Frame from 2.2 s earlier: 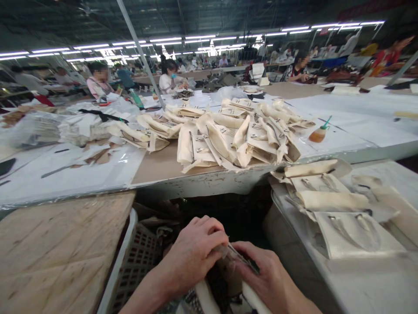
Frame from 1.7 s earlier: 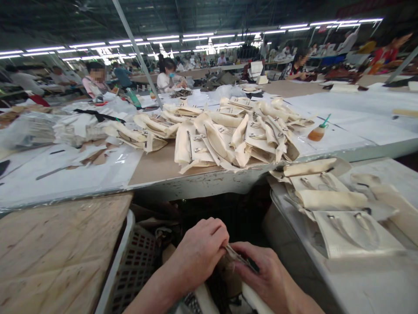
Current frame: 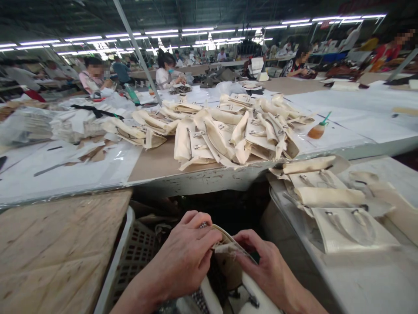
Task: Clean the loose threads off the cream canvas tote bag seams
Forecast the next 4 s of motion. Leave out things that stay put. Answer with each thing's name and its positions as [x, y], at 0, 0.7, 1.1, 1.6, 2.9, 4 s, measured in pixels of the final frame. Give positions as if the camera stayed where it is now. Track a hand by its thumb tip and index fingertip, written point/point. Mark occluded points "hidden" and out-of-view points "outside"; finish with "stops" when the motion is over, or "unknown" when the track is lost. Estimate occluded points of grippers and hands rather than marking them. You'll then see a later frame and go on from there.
cream canvas tote bag: [230, 279] [233, 284] [233, 282] [233, 279] [224, 263] [222, 256]
left hand: [212, 249]/[216, 254] [226, 246]/[228, 259] [227, 243]/[227, 254] [228, 237]/[230, 247] [215, 227]/[217, 236] [212, 229]/[214, 231]
right hand: [237, 254]/[233, 248] [239, 267]/[235, 253] [240, 262]/[230, 252] [239, 250]/[233, 254] [233, 247]/[222, 238] [221, 226]/[215, 232]

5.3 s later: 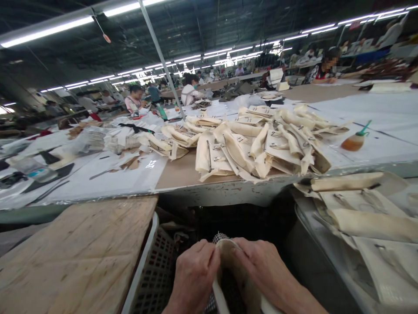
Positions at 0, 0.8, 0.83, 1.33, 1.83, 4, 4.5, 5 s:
cream canvas tote bag: [235, 284] [249, 292] [249, 292] [245, 297] [249, 299] hidden hidden outside
left hand: [213, 247]/[215, 266] [227, 238]/[228, 253] [228, 238]/[229, 252] [223, 243]/[227, 250] [226, 244]/[227, 254] unknown
right hand: [238, 249]/[231, 252] [263, 245]/[246, 255] [264, 236]/[246, 250] [226, 252]/[216, 240] [258, 283]/[248, 276] unknown

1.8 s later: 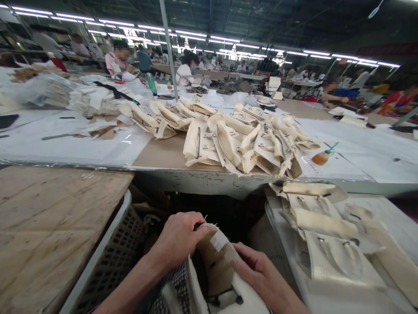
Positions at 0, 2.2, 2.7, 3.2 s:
cream canvas tote bag: [219, 274] hidden hidden outside

